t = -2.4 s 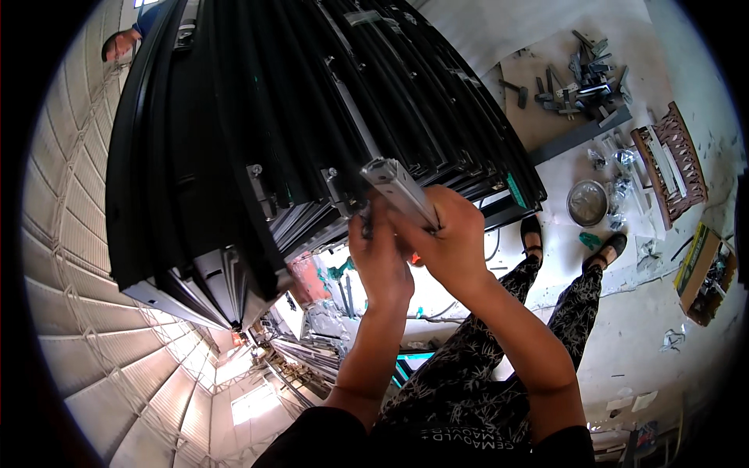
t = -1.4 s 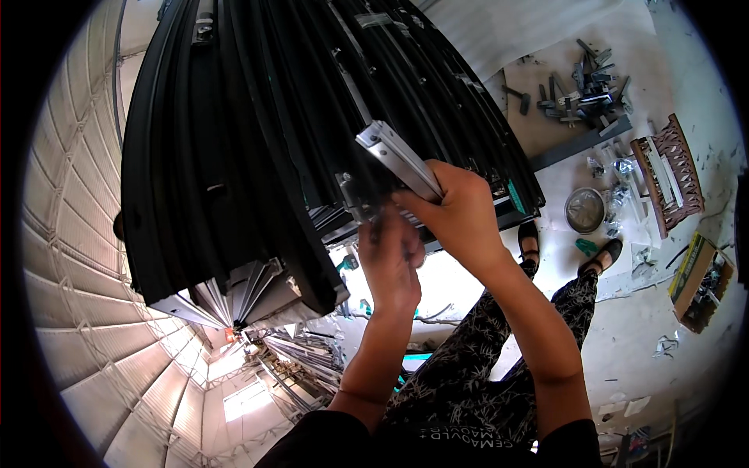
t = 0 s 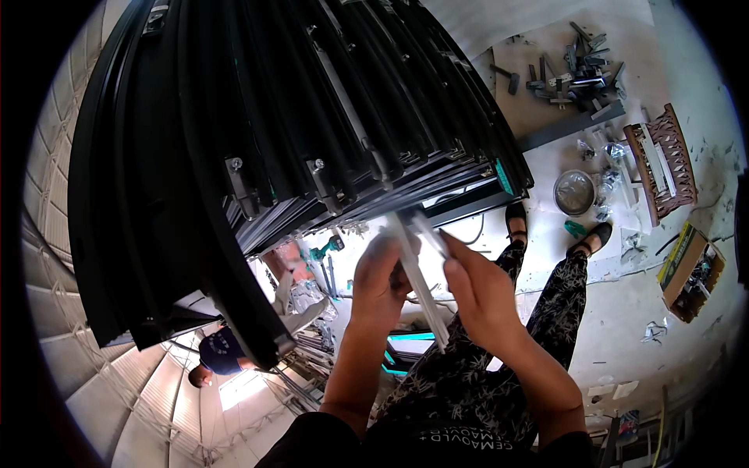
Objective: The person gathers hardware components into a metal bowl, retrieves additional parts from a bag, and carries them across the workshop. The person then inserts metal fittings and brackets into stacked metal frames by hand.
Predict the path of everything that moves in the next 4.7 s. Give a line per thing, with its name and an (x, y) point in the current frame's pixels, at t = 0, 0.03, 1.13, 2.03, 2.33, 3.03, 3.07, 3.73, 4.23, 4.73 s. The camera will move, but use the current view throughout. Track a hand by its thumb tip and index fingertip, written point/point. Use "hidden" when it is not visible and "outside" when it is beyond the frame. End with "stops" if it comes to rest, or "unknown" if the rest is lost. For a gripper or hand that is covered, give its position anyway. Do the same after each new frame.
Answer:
silver metal channel bar: (431, 238) (420, 235) (397, 209) (391, 212) (396, 203) (367, 146) stops
bundle of silver metal bars: (419, 284) (416, 286) (392, 270) (379, 275) (402, 283) (403, 297) (404, 296) (474, 264) (437, 271) (404, 267)
handful of small metal fittings: (396, 275) (391, 275) (350, 244) (339, 250) (361, 253) (361, 274) (360, 273) (425, 286) (410, 277) hidden
left hand: (392, 241)/(408, 242) (386, 241)/(402, 242) (361, 237)/(379, 233) (353, 237)/(369, 240) (371, 243)/(385, 247) (376, 266)/(393, 264) (376, 265)/(392, 264) (412, 248)/(441, 237) (400, 231)/(437, 215) (393, 224)/(419, 210)
right hand: (453, 263)/(449, 245) (443, 260)/(441, 245) (411, 225)/(405, 235) (416, 256)/(404, 271) (411, 233)/(397, 252) (396, 208)/(410, 205) (398, 219)/(413, 209) (453, 285)/(466, 266) (435, 264)/(439, 238) (419, 244)/(418, 219)

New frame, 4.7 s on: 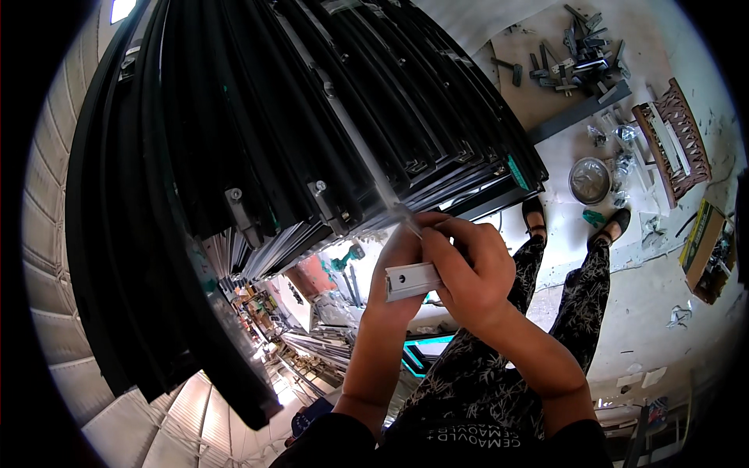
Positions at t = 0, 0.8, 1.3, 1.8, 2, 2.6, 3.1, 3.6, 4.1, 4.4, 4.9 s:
silver metal channel bar: (366, 158) (364, 158) (366, 158) (348, 125) (342, 116) (318, 92) (298, 48) (298, 48) (298, 48) (298, 48) hidden
silver metal channel bar: hidden hidden hidden hidden hidden hidden hidden hidden hidden (471, 285) (448, 332)
bundle of silver metal bars: (421, 278) (396, 287) (404, 276) (372, 239) (377, 237) (377, 145) (517, 177) (500, 310) (471, 285) (449, 287) (423, 297)
handful of small metal fittings: hidden hidden hidden (398, 262) (396, 259) (435, 285) (441, 260) (440, 280) (433, 283) (420, 286) hidden
left hand: (407, 236)/(433, 219) (384, 237)/(408, 215) (382, 234)/(405, 199) (370, 232)/(382, 210) (367, 229)/(380, 210) (427, 244)/(461, 251) (436, 254)/(443, 227) (458, 275)/(462, 246) (459, 283)/(465, 264) (436, 286)/(444, 263) (345, 294)/(354, 276)
right hand: (436, 254)/(432, 229) (424, 263)/(414, 231) (428, 248)/(413, 222) (406, 226)/(392, 198) (402, 216)/(386, 179) (379, 163)/(376, 144) (492, 200)/(501, 169) (503, 292)/(477, 299) (484, 319)/(494, 297) (482, 305)/(489, 291) (422, 282)/(419, 295)

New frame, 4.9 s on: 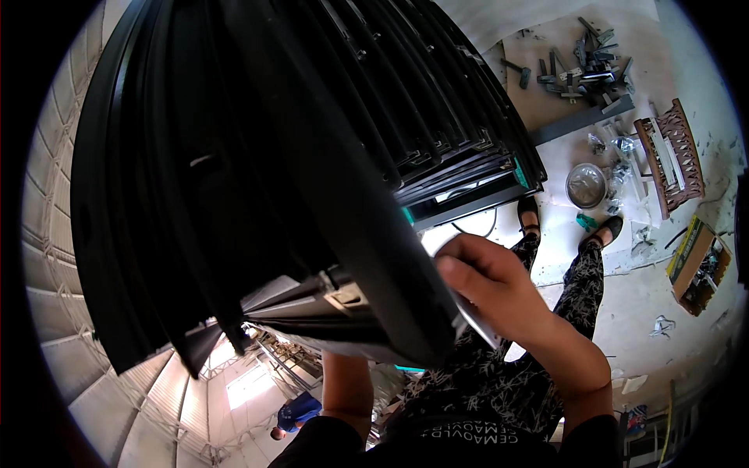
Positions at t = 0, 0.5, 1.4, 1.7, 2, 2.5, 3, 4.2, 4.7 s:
silver metal channel bar: (468, 310) (425, 264) (421, 126) (367, 136) (424, 241) (435, 263) (411, 256) (408, 252) (362, 166)
bundle of silver metal bars: (439, 277) (412, 285) (405, 314) (427, 307) (424, 305) (418, 301) (391, 275) (430, 321) (414, 301)
handful of small metal fittings: hidden hidden hidden hidden hidden hidden (335, 248) (361, 270) (360, 262)
left hand: (359, 270)/(366, 254) (369, 264)/(376, 246) (350, 270)/(369, 232) (351, 254)/(366, 212) (344, 250)/(351, 214) (343, 251)/(348, 220) (355, 250)/(363, 220) (386, 265)/(392, 253) (383, 261)/(391, 244)
right hand: (446, 258)/(438, 272) (416, 230)/(410, 255) (406, 182)/(414, 172) (369, 168)/(378, 163) (434, 242)/(433, 251) (413, 236)/(413, 257) (400, 235)/(397, 253) (433, 242)/(406, 257) (421, 246)/(416, 227)

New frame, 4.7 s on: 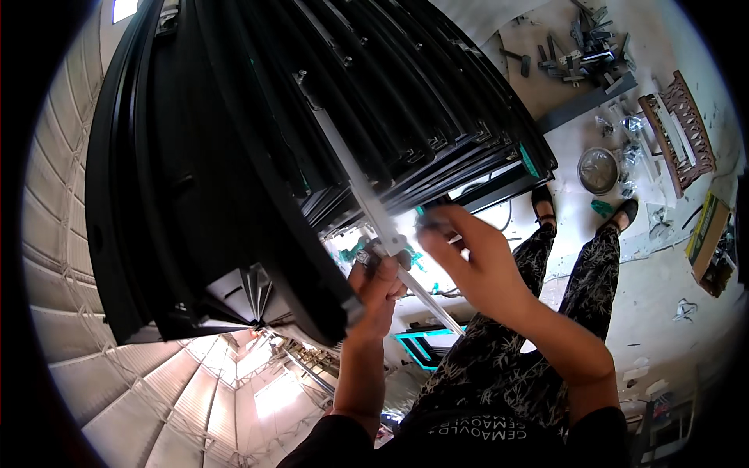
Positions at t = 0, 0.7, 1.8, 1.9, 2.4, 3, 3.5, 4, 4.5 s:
bundle of silver metal bars: (424, 296) (459, 269) (614, 227) (621, 229) (635, 238) (626, 173) (616, 146) (640, 187) (606, 262)
handful of small metal fittings: (369, 260) (440, 241) (556, 228) (576, 237) (609, 256) hidden hidden (571, 213) (514, 256)
metal corner bracket: hidden hidden hidden hidden hidden hidden hidden (608, 194) (554, 250)
left hand: (390, 257)/(399, 241) (421, 234)/(455, 221) (564, 221)/(567, 229) (586, 230)/(587, 238) (610, 234)/(615, 236) (581, 266)/(586, 275) (564, 278)/(569, 285) (585, 207)/(584, 201) (539, 246)/(544, 234)
right hand: (423, 241)/(419, 222) (464, 278)/(462, 244) (607, 232)/(605, 234) (618, 236)/(615, 243) (632, 246)/(630, 249) (619, 181)/(622, 182) (611, 155)/(617, 154) (623, 188)/(618, 185) (568, 270)/(565, 241)

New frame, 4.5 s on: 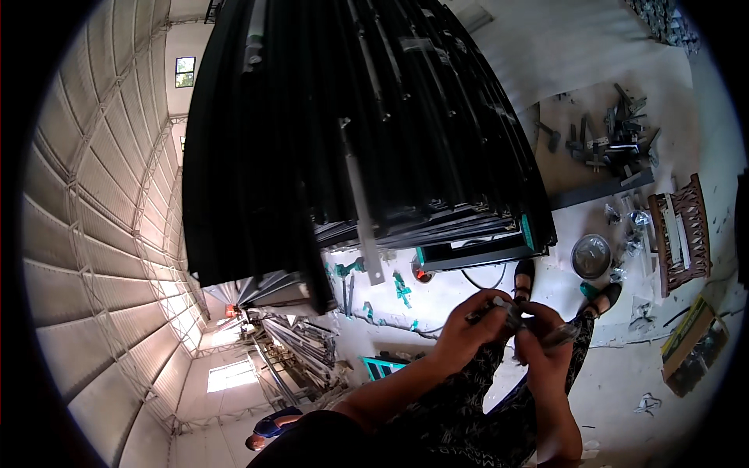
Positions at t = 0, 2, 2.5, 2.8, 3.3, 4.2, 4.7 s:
silver metal channel bar: hidden hidden (447, 304) (449, 303) (378, 192) hidden hidden
bundle of silver metal bars: (556, 339) (418, 292) (434, 328) (425, 327) (411, 332) (412, 339) (413, 343)
handful of small metal fittings: (477, 314) hidden (387, 300) (376, 293) hidden hidden hidden
left hand: (500, 311)/(509, 302) (374, 283)/(386, 267) (415, 304)/(421, 285) (397, 286)/(409, 278) (377, 281)/(392, 283) (365, 285)/(379, 275) (364, 290)/(379, 284)
right hand: (520, 338)/(525, 313) (400, 301)/(426, 282) (432, 315)/(427, 319) (438, 307)/(432, 310) (381, 222)/(383, 179) (395, 277)/(395, 273) (386, 272)/(382, 271)

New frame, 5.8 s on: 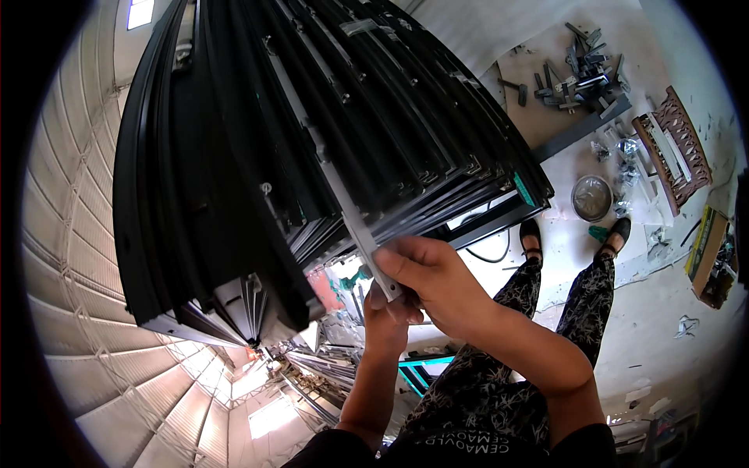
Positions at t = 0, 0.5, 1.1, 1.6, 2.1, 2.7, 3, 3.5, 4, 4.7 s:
silver metal channel bar: (360, 234) (343, 206) (330, 177) (330, 177) (330, 177) (325, 170) (322, 166) stops
bundle of silver metal bars: hidden hidden (474, 276) (493, 284) (466, 295) (426, 282) (404, 275) (366, 261) (364, 270) (374, 286)
handful of small metal fittings: hidden hidden (425, 272) (456, 283) (416, 297) (401, 292) (392, 290) (378, 285) hidden hidden
left hand: (394, 283)/(409, 275) (414, 282)/(417, 272) (439, 261)/(459, 249) (438, 267)/(462, 250) (393, 283)/(421, 260) (362, 290)/(369, 257) (365, 301)/(361, 265) (345, 282)/(352, 247) (347, 273)/(345, 241) (358, 256)/(352, 250)
right hand: (391, 261)/(383, 279) (385, 276)/(396, 252) (460, 307)/(469, 271) (485, 289)/(491, 257) (442, 292)/(445, 263) (393, 281)/(386, 240) (403, 272)/(382, 244) (389, 247)/(368, 214) (384, 251)/(364, 215) (386, 254)/(368, 219)

